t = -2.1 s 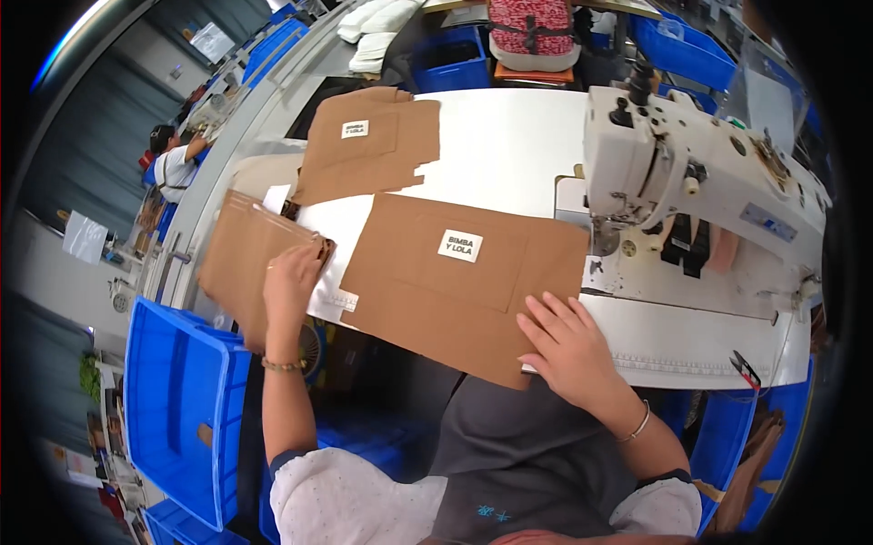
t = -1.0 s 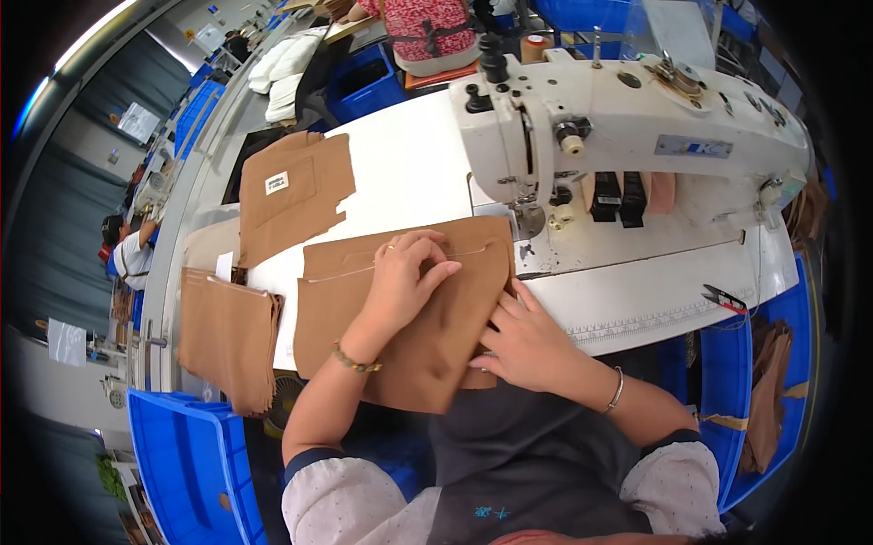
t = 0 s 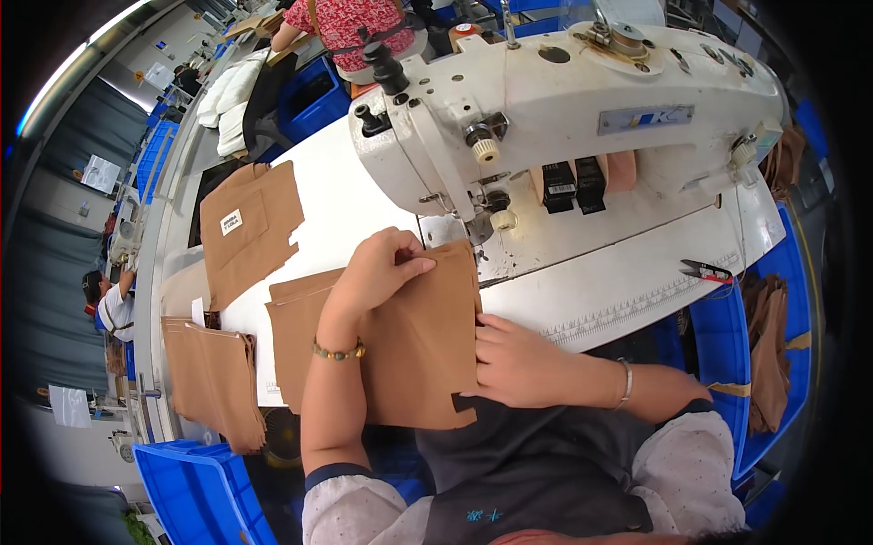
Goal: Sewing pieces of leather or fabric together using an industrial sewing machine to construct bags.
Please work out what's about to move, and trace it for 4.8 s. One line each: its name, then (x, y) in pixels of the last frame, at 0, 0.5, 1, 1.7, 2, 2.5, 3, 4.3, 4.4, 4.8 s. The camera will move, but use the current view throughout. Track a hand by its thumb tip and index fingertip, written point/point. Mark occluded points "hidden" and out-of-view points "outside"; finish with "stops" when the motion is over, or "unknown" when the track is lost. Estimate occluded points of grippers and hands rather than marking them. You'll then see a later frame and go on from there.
brown fabric panel with logo pocket: (307, 283) (315, 285) (319, 282) (318, 282) (317, 282) (317, 283) (304, 302) (326, 265) stops
left hand: (429, 268)/(414, 263) (446, 280)/(426, 270) (450, 267)/(447, 264) (450, 272)/(440, 272) (457, 278)/(452, 270) (453, 272)/(451, 274) (426, 263)/(427, 264) (458, 245)/(461, 245) (457, 241)/(458, 242) (460, 247)/(455, 238)
right hand: (467, 383)/(458, 363) (468, 270)/(469, 278) (471, 273)/(468, 272) (468, 280)/(475, 284) (468, 283)/(478, 290) (470, 281)/(479, 287) (467, 357)/(486, 362) (497, 278)/(486, 267) stops

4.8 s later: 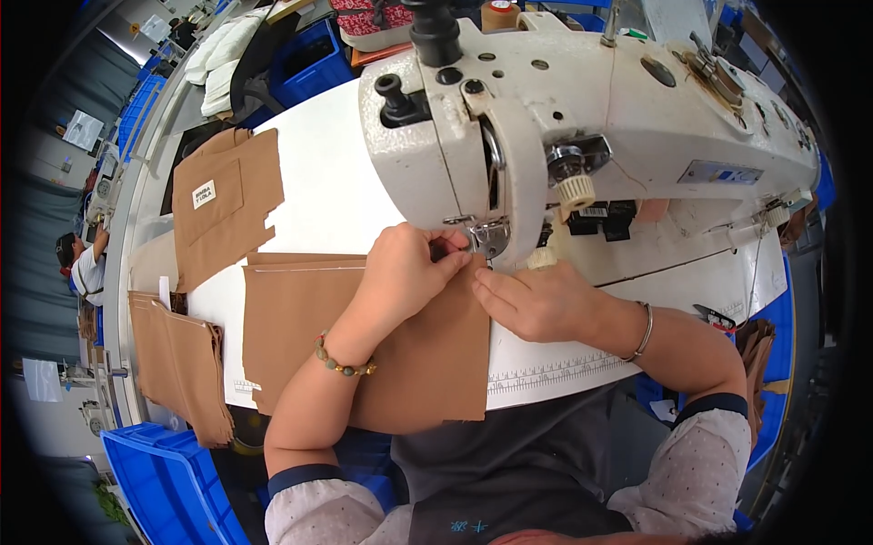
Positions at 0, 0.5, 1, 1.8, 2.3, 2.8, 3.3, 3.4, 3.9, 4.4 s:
brown fabric panel with logo pocket: (307, 258) (307, 256) (304, 252) (302, 252) (292, 263) (290, 269) (287, 267) (284, 265) hidden hidden
brown fabric panel with white zipper: (375, 341) (380, 340) (387, 337) (386, 337) (390, 342) (389, 343) (389, 341) (390, 338) (384, 328) (376, 320)
left hand: (462, 253)/(458, 241) (458, 248)/(450, 229) (461, 239)/(465, 208) (463, 235)/(466, 207) (444, 253)/(427, 231) (427, 252)/(411, 243) (441, 248)/(422, 238) (438, 241)/(420, 231) (427, 230)/(418, 203) (344, 237)/(336, 237)
right hand: (501, 300)/(489, 284) (500, 285)/(489, 270) (502, 277)/(485, 259) (505, 273)/(489, 257) (502, 329)/(490, 318) (506, 334)/(494, 319) (507, 331)/(495, 318) (503, 327)/(505, 315) (502, 298)/(512, 297) (502, 329)/(487, 313)

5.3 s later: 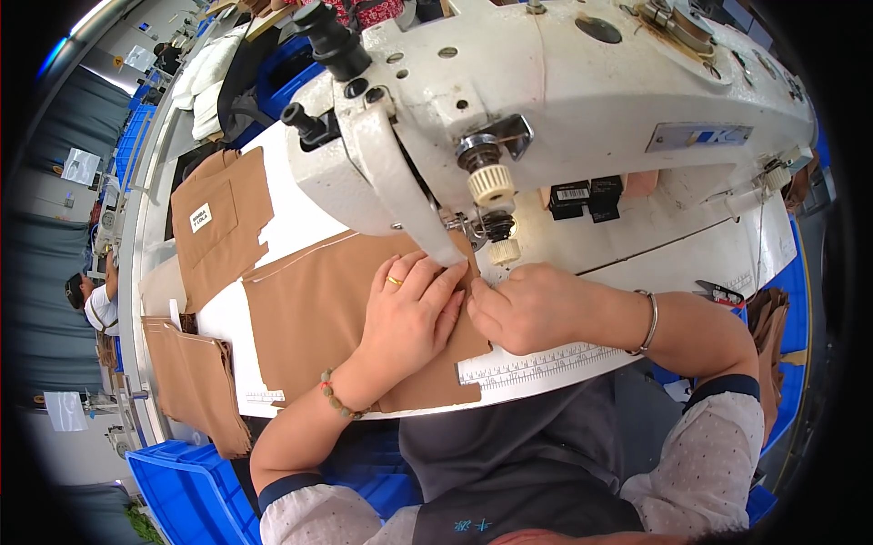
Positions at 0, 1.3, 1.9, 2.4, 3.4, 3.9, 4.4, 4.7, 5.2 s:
brown fabric panel with logo pocket: hidden hidden hidden hidden hidden hidden hidden (468, 325) (411, 343)
brown fabric panel with white zipper: (360, 316) (355, 306) (355, 306) (355, 306) (355, 306) (355, 306) (360, 302) (355, 302) (320, 279)
black barcode care label: hidden (471, 290) (486, 316) (471, 278) (456, 269) (467, 321) (471, 415) (485, 377) (446, 274)
black care label: hidden (603, 187) (599, 214) (489, 276) hidden hidden hidden hidden hidden
left hand: (453, 296)/(458, 265) (474, 283)/(490, 277) (483, 308)/(495, 300) (461, 286)/(460, 270) (445, 279)/(443, 263) (471, 327)/(463, 320) (492, 427)/(485, 421) (507, 395)/(504, 391) (446, 265)/(438, 262)
right hand: (494, 316)/(483, 298) (558, 289)/(558, 282) (597, 250)/(599, 247) (495, 273)/(504, 253) (498, 274)/(499, 259) (496, 330)/(494, 312) (497, 336)/(488, 332) (473, 312)/(464, 300) (504, 351)/(487, 337)

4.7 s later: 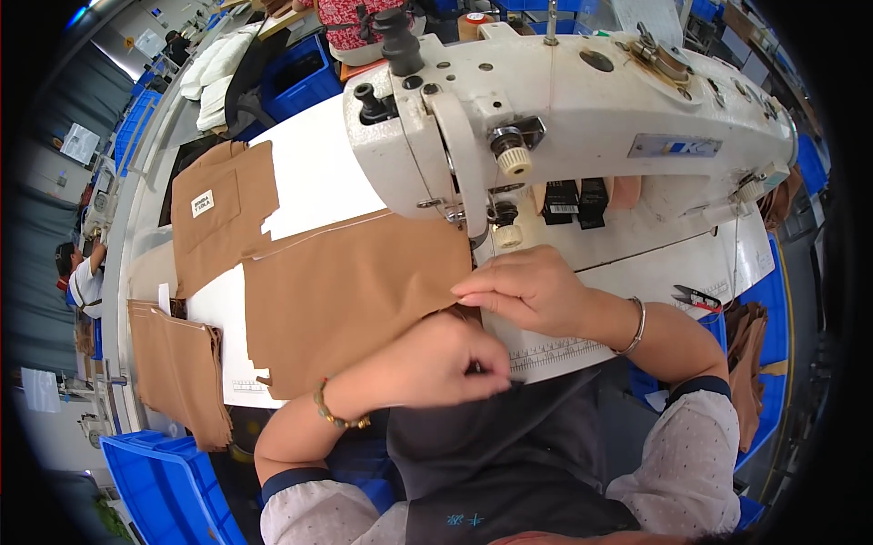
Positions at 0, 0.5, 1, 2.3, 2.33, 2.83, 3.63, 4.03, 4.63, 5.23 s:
brown fabric panel with logo pocket: (464, 316) (405, 337) (407, 337) (408, 339) (408, 339) (407, 339) (382, 335) (386, 351) (400, 352) (321, 355)
brown fabric panel with white zipper: (355, 293) (317, 274) (311, 278) (312, 277) (312, 278) (308, 278) (341, 273) (365, 257) (358, 259) (349, 284)
black barcode care label: (477, 368) (440, 275) (449, 276) (451, 271) (451, 271) (445, 274) (423, 268) (461, 261) (441, 268) hidden
left hand: (499, 386)/(496, 382) (441, 265)/(434, 263) (448, 261)/(438, 259) (449, 261)/(441, 257) (448, 261)/(441, 257) (445, 266)/(429, 251) (343, 234)/(329, 233) (395, 278)/(389, 261) (390, 288)/(395, 270) (432, 318)/(453, 273)
right hand: (469, 304)/(461, 292) (494, 347)/(479, 332) (495, 353)/(488, 340) (495, 274)/(497, 267) (494, 275)/(496, 267) (488, 289)/(474, 275) (484, 287)/(478, 279) (485, 287)/(476, 277) (488, 292)/(465, 272) (490, 294)/(469, 274)

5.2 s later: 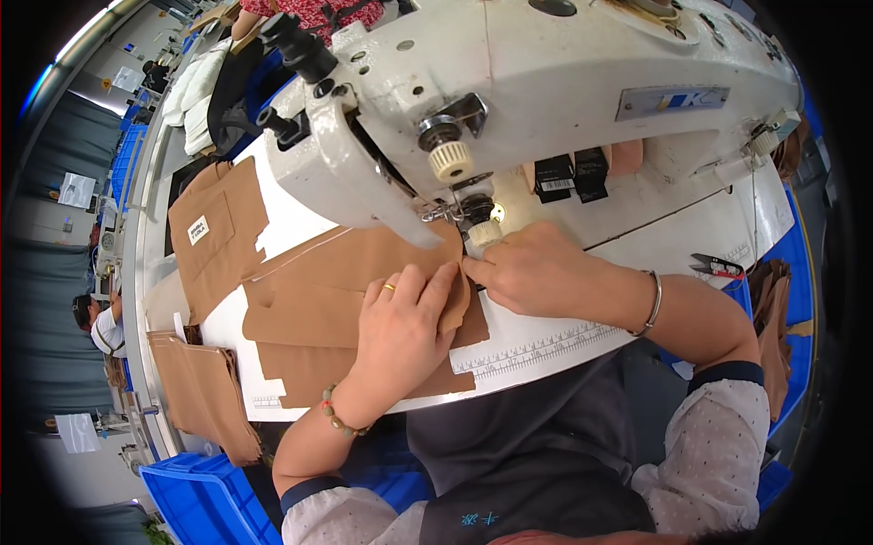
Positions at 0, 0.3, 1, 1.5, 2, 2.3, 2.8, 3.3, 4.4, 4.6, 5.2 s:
brown fabric panel with logo pocket: (327, 365) (326, 365) (324, 368) (323, 368) (322, 354) (316, 340) (320, 339) (308, 330) (293, 297) stops
brown fabric panel with white zipper: (348, 289) (349, 289) (351, 289) (353, 289) (350, 280) (341, 264) (342, 270) (336, 260) (291, 241) stops
left hand: (435, 316)/(450, 267) (432, 311)/(455, 271) (436, 315)/(458, 278) (441, 314)/(459, 281) (454, 294)/(468, 263) (447, 269)/(458, 237) (445, 302)/(462, 284) (429, 298)/(462, 285) (412, 245)/(434, 230) stops
right hand: (494, 283)/(468, 264) (489, 280)/(478, 267) (495, 267)/(468, 257) (498, 281)/(465, 267) (489, 259)/(487, 251) (492, 242)/(491, 237) (495, 279)/(474, 277) (502, 283)/(477, 278) (492, 251)/(494, 247) (492, 251)/(496, 248) (485, 284)/(484, 278)

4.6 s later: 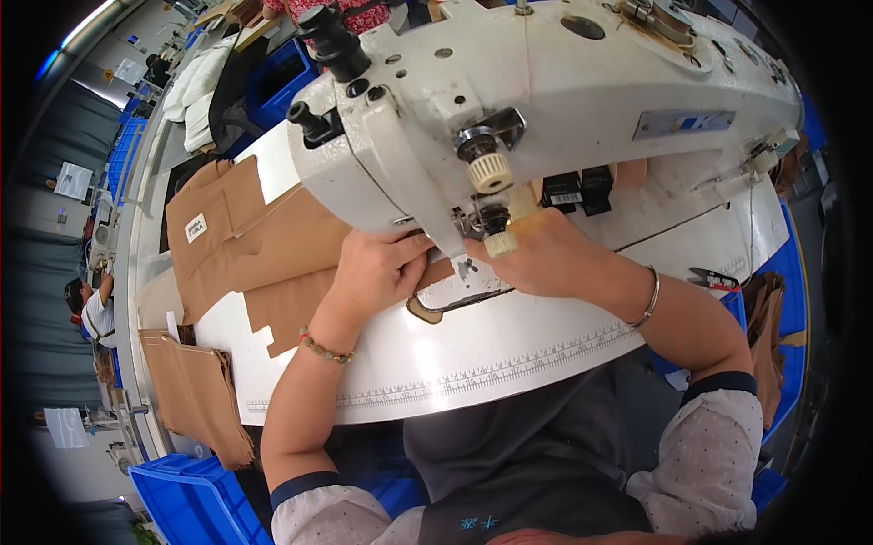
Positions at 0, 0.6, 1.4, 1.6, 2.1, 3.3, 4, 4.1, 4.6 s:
brown fabric panel with logo pocket: (293, 300) (291, 299) (421, 386) (413, 449) (412, 443) (413, 444) hidden hidden hidden
brown fabric panel with white zipper: (293, 243) (290, 239) (351, 332) (380, 344) (388, 347) (399, 340) (392, 319) (393, 322) (403, 341)
left hand: (415, 255)/(435, 240) (419, 253)/(437, 240) (394, 369)/(385, 365) (429, 329)/(436, 297) (438, 286)/(441, 266) (444, 274)/(450, 257) (483, 369)/(470, 317) (507, 423)/(477, 360) (479, 444)/(494, 435)
right hand: (496, 260)/(499, 257) (488, 293)/(488, 287) (469, 344)/(446, 309) (468, 312)/(466, 293) (484, 319)/(470, 305) (487, 304)/(475, 295) (501, 342)/(503, 329) (502, 382)/(513, 368) (496, 414)/(491, 399)

